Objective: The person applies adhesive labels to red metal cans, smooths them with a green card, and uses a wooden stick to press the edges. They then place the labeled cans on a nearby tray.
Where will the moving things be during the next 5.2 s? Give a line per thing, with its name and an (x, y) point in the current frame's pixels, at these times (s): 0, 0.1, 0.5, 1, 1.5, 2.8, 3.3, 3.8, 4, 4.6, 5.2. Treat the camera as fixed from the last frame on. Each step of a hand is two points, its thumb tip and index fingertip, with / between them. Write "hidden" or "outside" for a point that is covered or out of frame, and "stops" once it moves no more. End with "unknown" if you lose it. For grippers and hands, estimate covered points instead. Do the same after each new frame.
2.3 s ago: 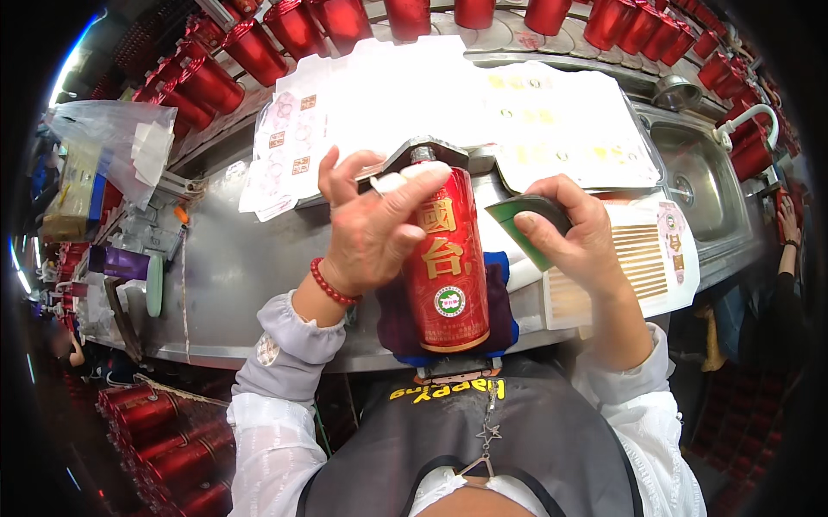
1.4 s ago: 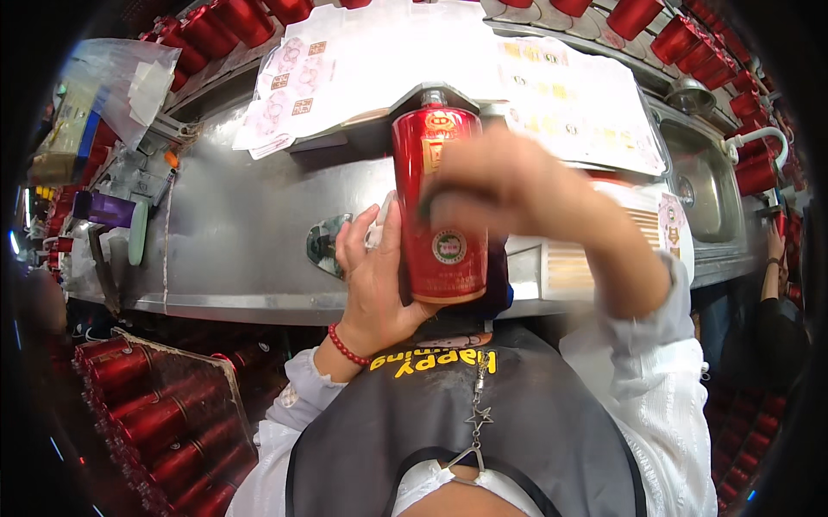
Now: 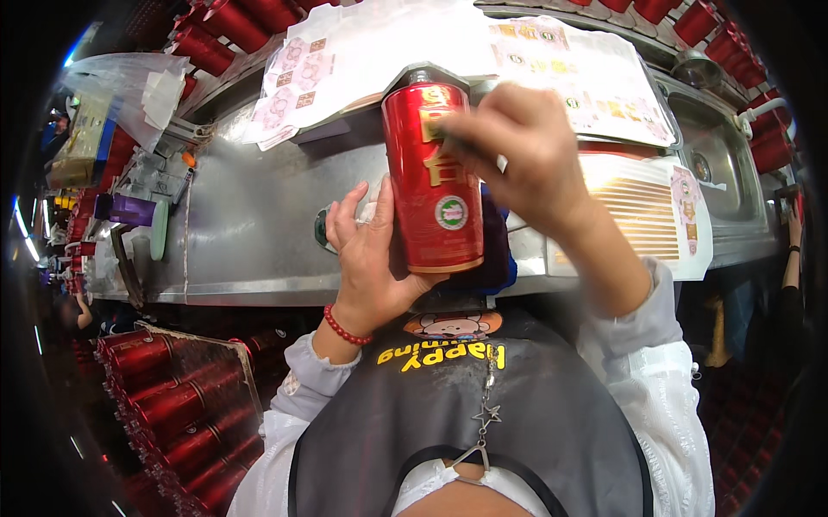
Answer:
green scraper card: (463, 145) (469, 159) (490, 212) (469, 235) (497, 239) (508, 226) (421, 75) (441, 240) (522, 223) (499, 205) (507, 199)
left hand: (448, 270)/(387, 182) (448, 270)/(385, 180) (460, 266)/(393, 174) (448, 264)/(396, 184) (429, 272)/(445, 200) (421, 155)/(443, 108) (403, 172)/(411, 123) (397, 173)/(418, 118) (445, 225)/(467, 164) (384, 284)/(383, 216) (456, 269)/(459, 193)
right hand: (455, 169)/(458, 151) (449, 256)/(443, 243) (482, 200)/(488, 189) (467, 215)/(476, 203) (491, 225)/(496, 216) (503, 218)/(510, 203) (419, 66)/(419, 58) (460, 248)/(448, 228) (508, 235)/(517, 209) (498, 180)/(496, 182) (505, 179)/(505, 181)

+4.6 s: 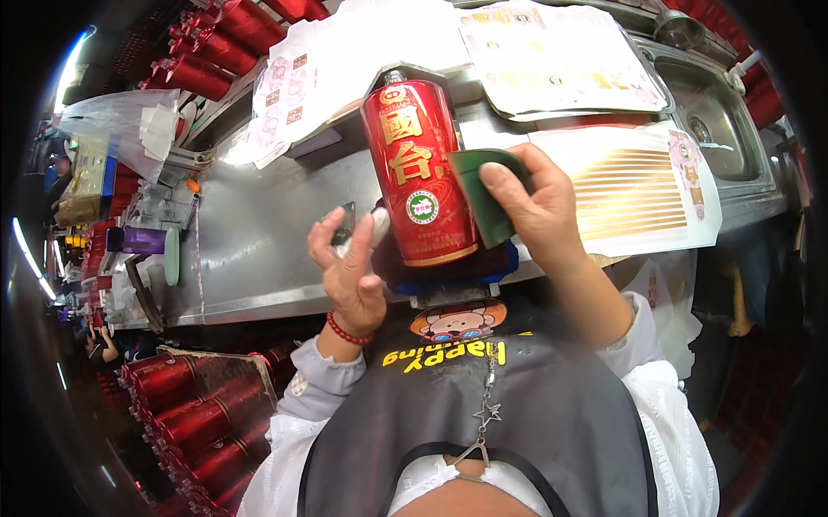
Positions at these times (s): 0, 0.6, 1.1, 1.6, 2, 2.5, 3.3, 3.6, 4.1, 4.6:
red bottle with gold characters: (418, 171) (418, 166) (414, 170) (422, 165) (427, 150) (433, 155) (189, 349) (184, 365) hidden hidden
green scraper card: (489, 189) (498, 182) (498, 197) (488, 217) (405, 234) (448, 202) (419, 211) (409, 210) hidden hidden
plain red bottle: hidden hidden hidden hidden hidden hidden hidden hidden (224, 25) outside
left hand: (383, 280)/(378, 215) (450, 256)/(447, 182) (403, 245)/(390, 169) (429, 261)/(375, 168) (390, 64)/(412, 78) (412, 62)/(421, 79) (118, 371)/(118, 360) (138, 372)/(143, 381) (144, 367)/(134, 372) (259, 177)/(251, 170)
right hand: (484, 164)/(485, 167) (492, 162)/(494, 165) (492, 181)/(495, 179) (480, 228)/(481, 204) (442, 238)/(432, 220) (435, 184)/(451, 168) (412, 189)/(399, 171) (397, 193)/(393, 173) outside outside

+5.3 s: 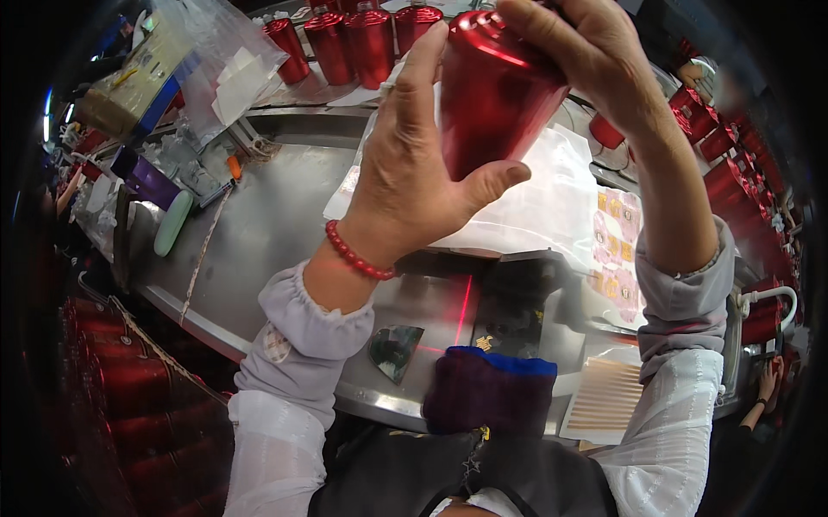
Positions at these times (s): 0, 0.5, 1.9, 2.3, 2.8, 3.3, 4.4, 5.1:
plain red bottle: (498, 97) (257, 172) (259, 197) stops
plain red bottle: hidden hidden (335, 75) (268, 125) (250, 151) stops
plain red bottle: hidden (532, 72) (608, 74) (322, 112) (300, 140) stops
plain red bottle: hidden hidden hidden hidden (278, 61) (340, 58) (157, 203) (182, 248)
plain red bottle: hidden hidden hidden hidden (386, 43) (540, 82) (538, 111) (298, 266)
left hand: (507, 174)/(425, 38) (286, 166)/(197, 157) outside/(306, 4) (264, 74)/(253, 77) (253, 83)/(245, 88) (352, 17)/(324, 11) (97, 127)/(110, 118) (156, 210)/(159, 200)
right hand: (497, 12)/(510, 19) (519, 33)/(513, 17) outside (305, 64)/(323, 54) (371, 68)/(379, 53) (560, 49)/(568, 51) (611, 54)/(591, 41) (283, 216)/(272, 198)

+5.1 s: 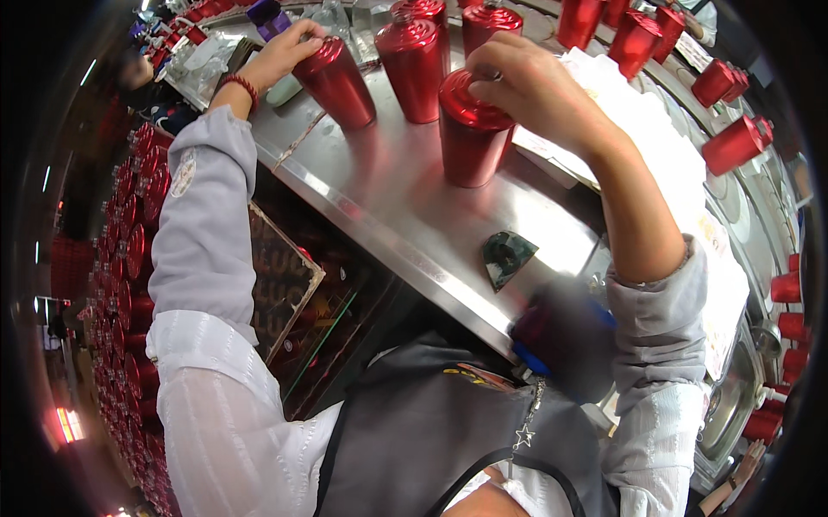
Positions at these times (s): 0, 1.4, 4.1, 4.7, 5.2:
plain red bottle: (430, 26) hidden (440, 35) (478, 40) (478, 40)
plain red bottle: (490, 31) (490, 31) (490, 31) (502, 47) (497, 47)
plain red bottle: (336, 84) (357, 84) stops
plain red bottle: (475, 131) (482, 129) (458, 139) stops
left hand: (325, 41)/(330, 37) (492, 83)/(484, 63) outside (485, 8)/outside (478, 5)/(471, 1)
right hand: (483, 83)/(478, 66) (592, 79)/(577, 48) (718, 385)/(723, 361) (714, 390)/(719, 365) (710, 402)/(718, 377)

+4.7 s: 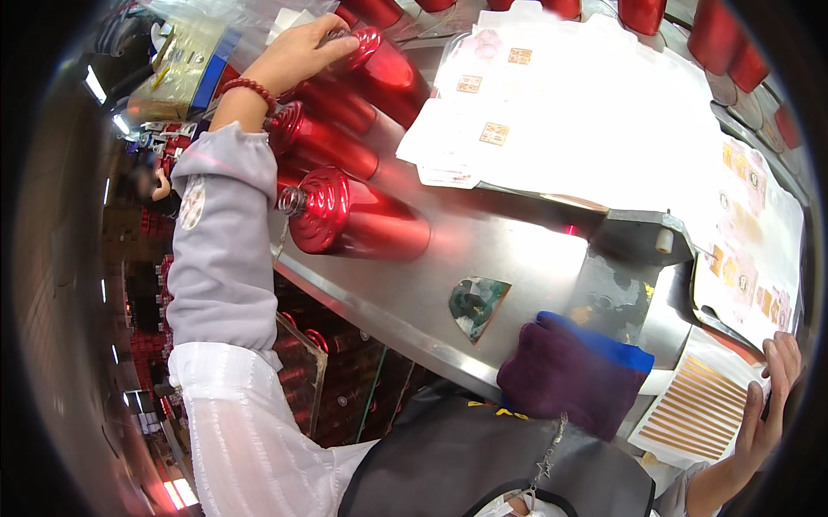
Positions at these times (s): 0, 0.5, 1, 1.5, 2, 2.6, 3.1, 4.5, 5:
plain red bottle: (386, 78) (377, 84) (371, 88) (359, 78) (346, 88) (364, 96) stops
plain red bottle: hidden hidden hidden hidden (740, 58) hidden (656, 455) (609, 362) (611, 360)
left hand: (352, 45)/(343, 36) (340, 48)/(338, 46) (343, 44)/(332, 47) (295, 14)/(289, 19) (296, 43)/(289, 43) (341, 23)/outside (681, 422)/(726, 349) (561, 397)/(573, 322) (563, 397)/(566, 313)
right hand: (766, 389)/(771, 354) (761, 405)/(771, 370) (748, 427)/(764, 394) unknown

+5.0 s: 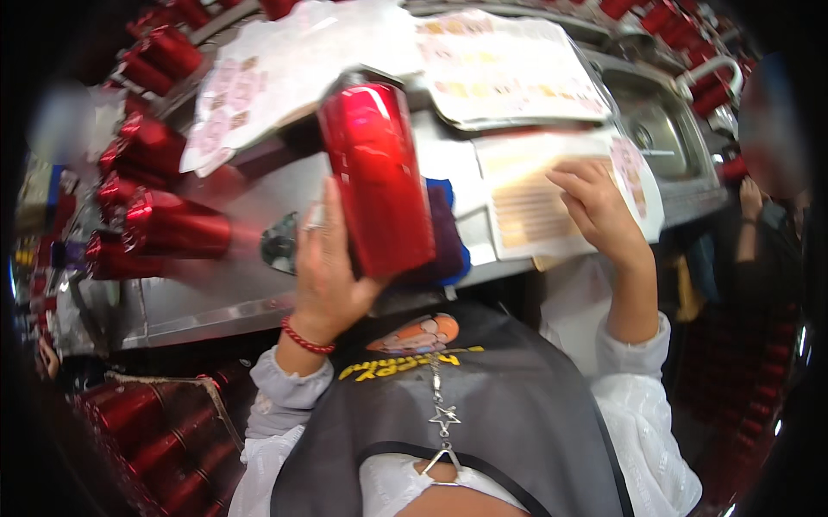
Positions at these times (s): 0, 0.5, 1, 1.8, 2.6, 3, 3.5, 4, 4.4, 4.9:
sheet of gold strips: (563, 194) (563, 194) (563, 194) (563, 194) (575, 197) (585, 197) (593, 200) (560, 205) stops
thin gold strip: hidden hidden hidden hidden hidden (530, 248) (540, 231) (508, 246) (475, 261) (424, 284)
left hand: (398, 263)/(326, 181) (393, 257)/(320, 178) (386, 251)/(317, 177) (504, 176)/(472, 148) (520, 230)/(502, 227) (508, 249)/(490, 254) (526, 250)/(511, 251) (409, 280)/(347, 211) (402, 258)/(350, 186) (421, 285)/(407, 250)
right hand: (569, 193)/(551, 171) (553, 255)/(546, 237) (550, 250)/(552, 239) (578, 186)/(571, 168) (565, 231)/(553, 215) (548, 238)/(538, 222) (554, 236)/(563, 225) (551, 58)/(562, 57) (536, 101)/(545, 98) (450, 285)/(445, 277)

